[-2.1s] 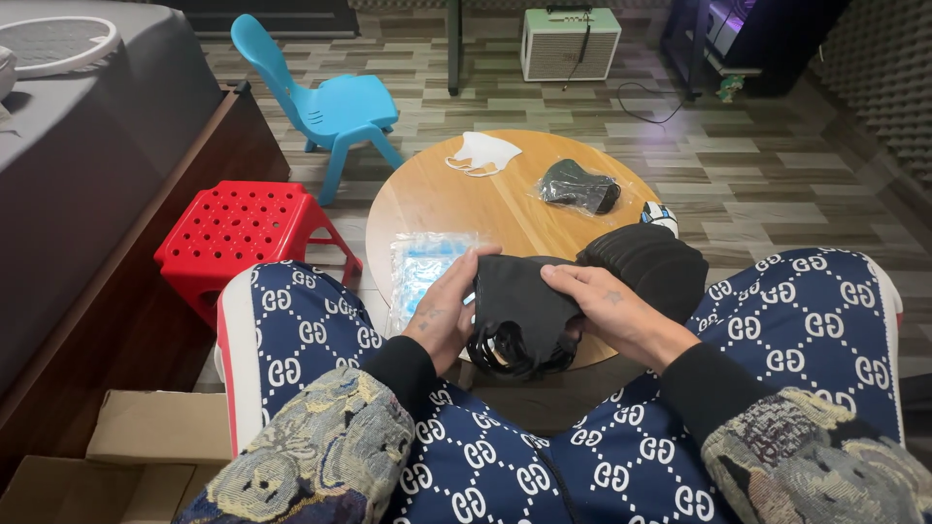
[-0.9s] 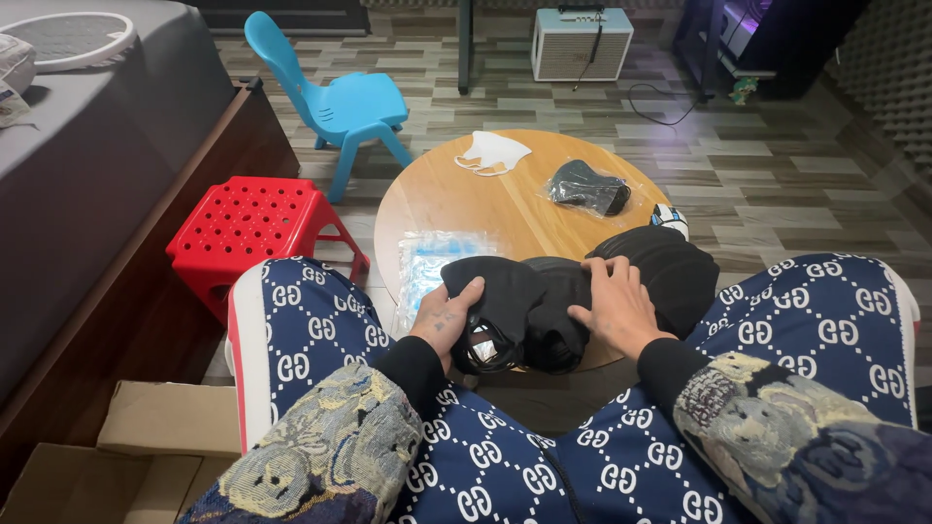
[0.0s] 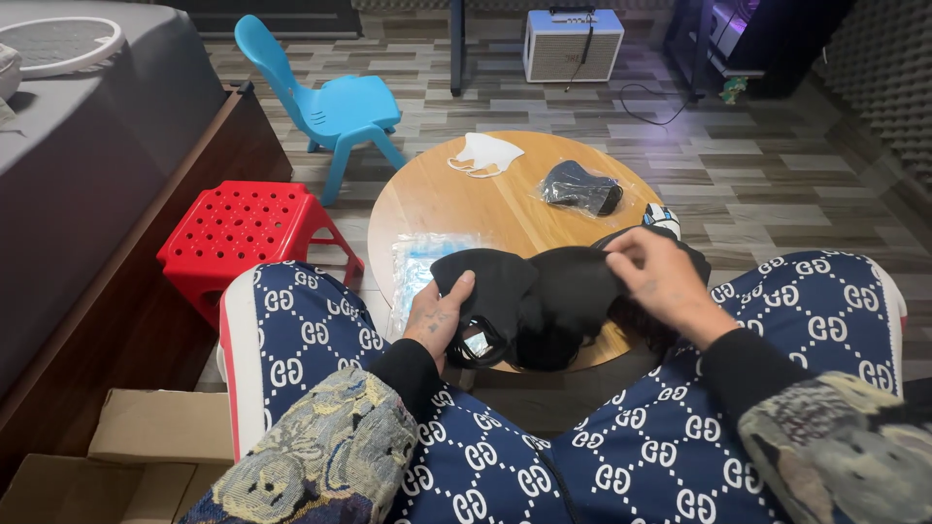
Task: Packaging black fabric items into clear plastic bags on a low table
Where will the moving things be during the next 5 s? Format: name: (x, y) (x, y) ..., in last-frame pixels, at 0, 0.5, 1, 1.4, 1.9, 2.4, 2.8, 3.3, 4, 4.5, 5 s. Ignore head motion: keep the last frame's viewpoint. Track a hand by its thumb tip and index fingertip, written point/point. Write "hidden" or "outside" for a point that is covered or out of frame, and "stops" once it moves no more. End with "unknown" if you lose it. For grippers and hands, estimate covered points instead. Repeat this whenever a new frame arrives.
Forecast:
stack of black face masks: (486, 298) (504, 313) (514, 304) (523, 307) (530, 305) (543, 306) (573, 304) stops
black face mask: (574, 288) (510, 298) hidden hidden hidden hidden hidden hidden hidden hidden hidden
left hand: (477, 270)/(464, 275) (503, 279)/(495, 274) (485, 234)/(499, 265) (514, 268)/(515, 272) (479, 246)/(506, 247) (510, 283)/(505, 272) (461, 261)/(453, 261) (417, 295)/(400, 292) (418, 300)/(394, 300) (423, 306)/(383, 304) (420, 293)/(404, 294)
right hand: (609, 258)/(607, 251) (543, 284)/(545, 277) (549, 281)/(556, 276) (536, 277)/(532, 282) (550, 270)/(536, 288) (552, 260)/(544, 277) (574, 284)/(577, 288) (583, 284)/(584, 294) stops

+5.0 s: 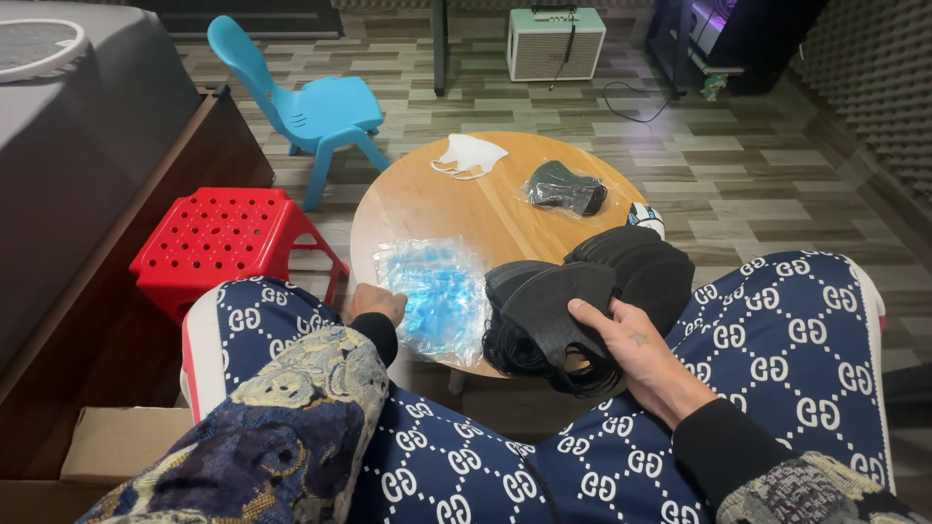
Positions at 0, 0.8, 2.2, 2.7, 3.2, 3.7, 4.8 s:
stack of black face masks: (562, 316) (562, 318) (534, 259) (518, 295) (546, 276) (519, 297) (553, 249)
clear plastic bag: (433, 297) (433, 298) (519, 304) (521, 305) (539, 275) (519, 297) (553, 245)
left hand: (403, 302)/(387, 303) (418, 274)/(411, 282) (508, 277)/(503, 254) (525, 278)/(522, 256) (488, 268)/(473, 248) (504, 288)/(495, 279) (537, 249)/(522, 244)
right hand: (563, 297)/(564, 306) (558, 298)/(564, 306) (535, 260)/(532, 244) (542, 298)/(529, 292) (562, 278)/(556, 281) (536, 298)/(534, 302) (565, 306)/(557, 304)

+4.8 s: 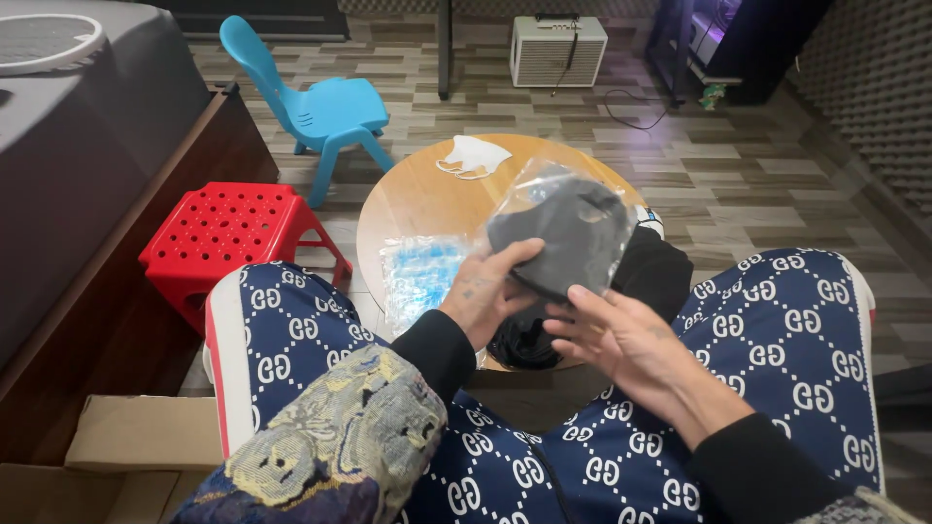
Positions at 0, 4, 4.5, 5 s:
left hand: (548, 235)/(531, 233) (425, 265)/(427, 259) (431, 258)/(433, 252) (511, 193)/(518, 195)

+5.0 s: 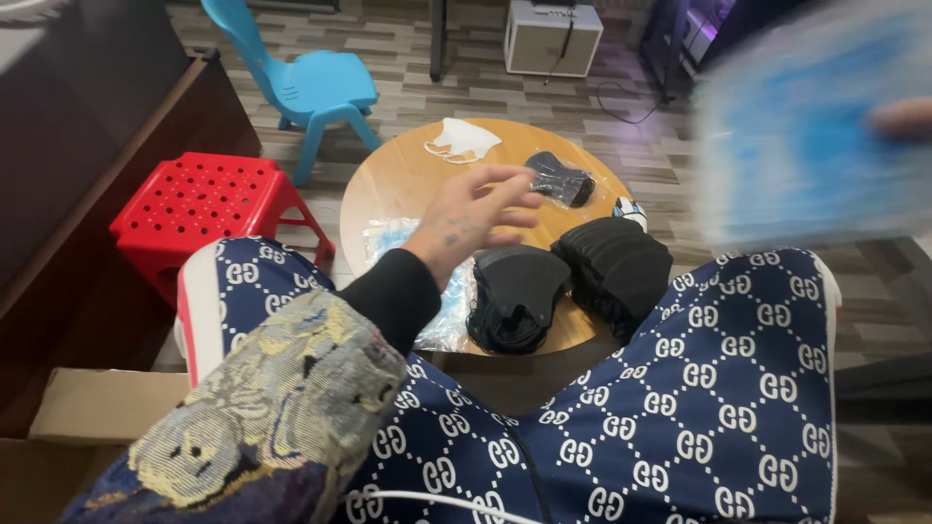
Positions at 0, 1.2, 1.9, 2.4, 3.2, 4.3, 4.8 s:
bundle of blue-printed plastic bags: (815, 138) (521, 242) (427, 268) (431, 272) (420, 260) stops
left hand: (528, 178)/(534, 180) (479, 209)/(460, 223) (394, 230)/(369, 233) (402, 251)/(376, 258) (458, 263)/(450, 248) (482, 251)/(475, 264) (479, 269)/(463, 272)
right hand: (803, 137)/(800, 110) (536, 197)/(551, 218) (627, 247)/(629, 245) (623, 255)/(622, 251) (573, 289)/(591, 257) (546, 274)/(546, 271) (567, 291)/(587, 258)

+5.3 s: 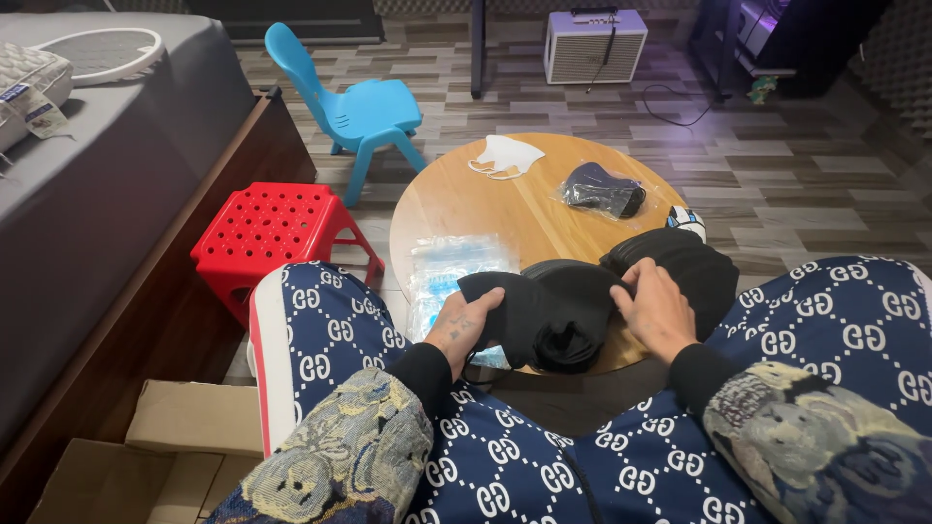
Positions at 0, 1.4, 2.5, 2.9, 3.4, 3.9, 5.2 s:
stack of black face masks: (505, 310) (524, 313) (524, 314) (499, 312) (498, 314) (502, 313) (527, 311)
left hand: (509, 287)/(495, 294) (524, 260)/(508, 288) (527, 282)/(520, 299) (499, 283)/(489, 300) (498, 286)/(486, 302) (502, 283)/(490, 299) (499, 250)/(522, 282)
right hand: (615, 292)/(629, 281) (560, 292)/(560, 302) (553, 287)/(548, 292) (582, 312)/(582, 285) (593, 322)/(590, 304) (617, 296)/(620, 277) (570, 293)/(565, 302)

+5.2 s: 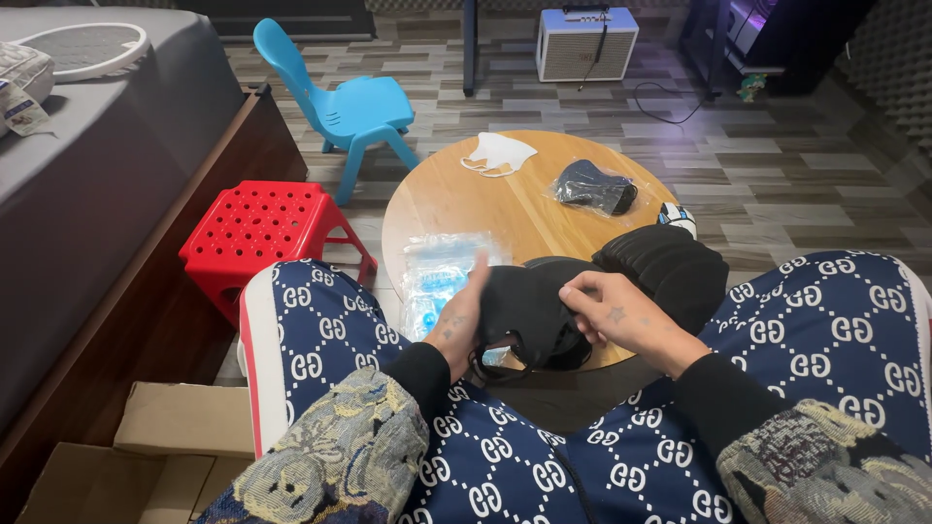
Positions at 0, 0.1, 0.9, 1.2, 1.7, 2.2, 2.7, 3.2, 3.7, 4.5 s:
stack of black face masks: (521, 310) (522, 311) (542, 310) (531, 313) (495, 306) (495, 306) (496, 305) (488, 293) (516, 305) (533, 309)
black face mask: hidden hidden hidden hidden (556, 302) (556, 302) (565, 303) (589, 290) (522, 301) hidden
left hand: (493, 249)/(516, 281) (507, 263)/(504, 292) (498, 258)/(517, 258) (530, 271)/(538, 288) (491, 284)/(491, 299) (493, 283)/(487, 295) (489, 280)/(485, 293) (479, 270)/(477, 284) (484, 255)/(501, 280) (501, 258)/(515, 267)
right hand: (564, 292)/(559, 300) (564, 280)/(564, 294) (566, 285)/(553, 298) (554, 283)/(549, 291) (575, 299)/(575, 282) (580, 322)/(582, 305) (601, 301)/(606, 295) (626, 284)/(621, 275) (560, 291)/(566, 277) (559, 280)/(551, 289)

